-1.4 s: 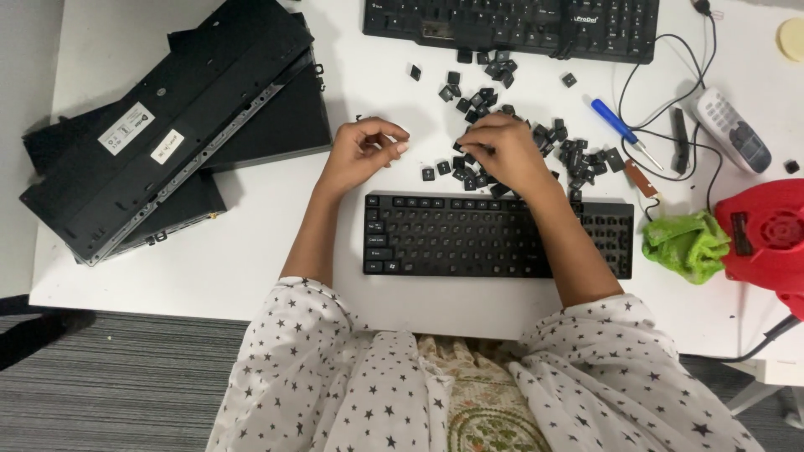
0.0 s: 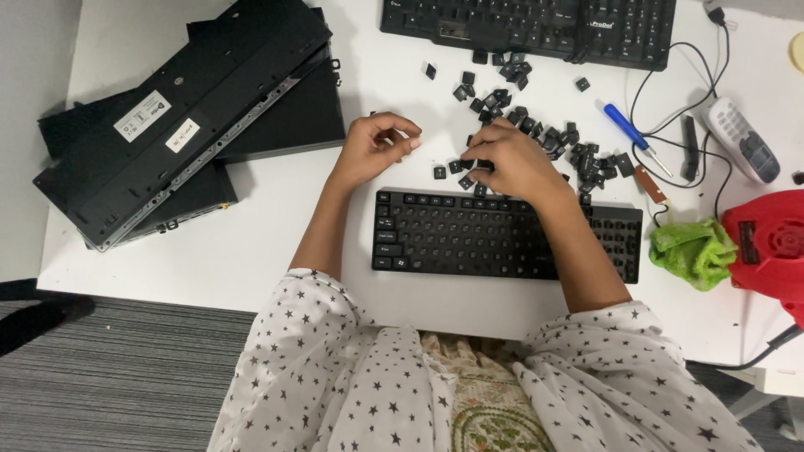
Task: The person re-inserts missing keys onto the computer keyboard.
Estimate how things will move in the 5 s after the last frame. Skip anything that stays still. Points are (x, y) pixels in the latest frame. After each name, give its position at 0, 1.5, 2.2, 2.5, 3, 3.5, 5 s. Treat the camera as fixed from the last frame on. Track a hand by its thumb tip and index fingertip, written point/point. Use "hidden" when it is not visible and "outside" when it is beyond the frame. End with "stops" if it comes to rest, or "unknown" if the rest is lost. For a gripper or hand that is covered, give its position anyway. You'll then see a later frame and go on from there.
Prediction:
right hand: (476, 177)/(464, 158) (496, 157)/(491, 143) (506, 156)/(504, 148) (505, 179)/(503, 168) (502, 169)/(502, 163) (502, 162)/(504, 155) (507, 125)/(500, 118)

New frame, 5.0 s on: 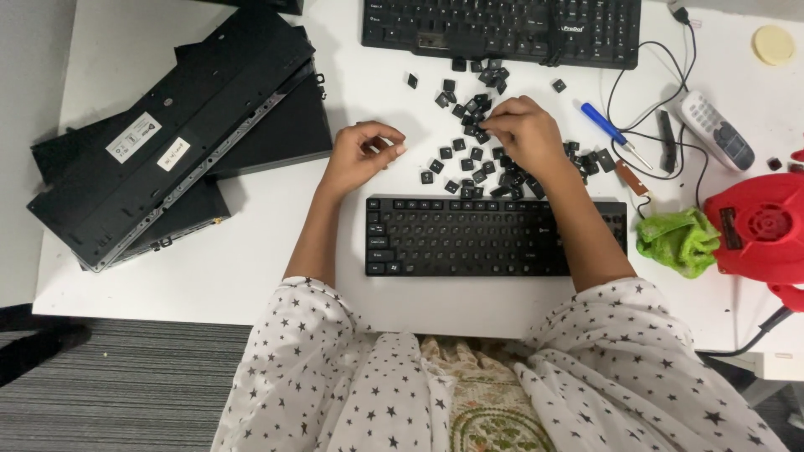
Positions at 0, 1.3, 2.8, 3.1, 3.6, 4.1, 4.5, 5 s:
black keycap: hidden hidden (483, 128) (483, 128) (471, 142) (428, 197) (453, 166) (429, 146)
left hand: (404, 149)/(402, 142) (402, 149)/(402, 143) (404, 148)/(403, 141) (404, 147)/(403, 141) (402, 148)/(401, 141) (394, 181)/(397, 173) (398, 183)/(396, 177) (404, 175)/(398, 174)
right hand: (491, 129)/(483, 122) (472, 122)/(466, 114) (485, 141)/(477, 121) (484, 140)/(479, 126) (474, 148)/(480, 133) (433, 200)/(434, 185) (455, 172)/(458, 159) (428, 148)/(431, 137)

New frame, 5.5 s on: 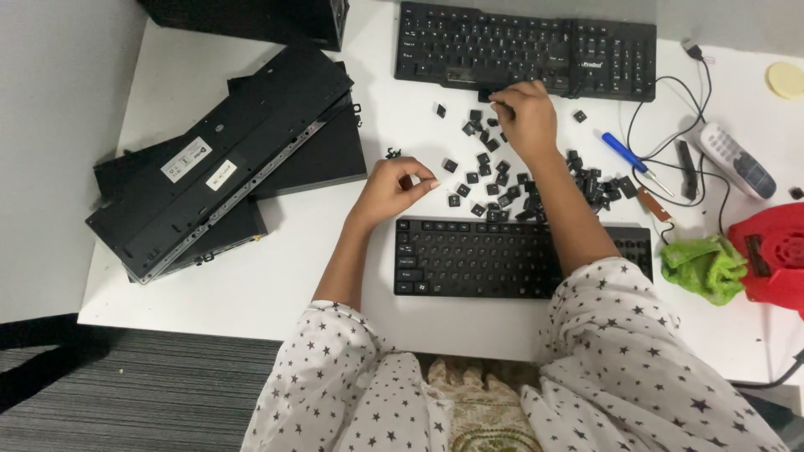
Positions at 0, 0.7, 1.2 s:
black keycap: (485, 95) (499, 109) (500, 108)
left hand: (437, 184)/(434, 183) (427, 167)/(423, 170) (426, 165)/(422, 167)

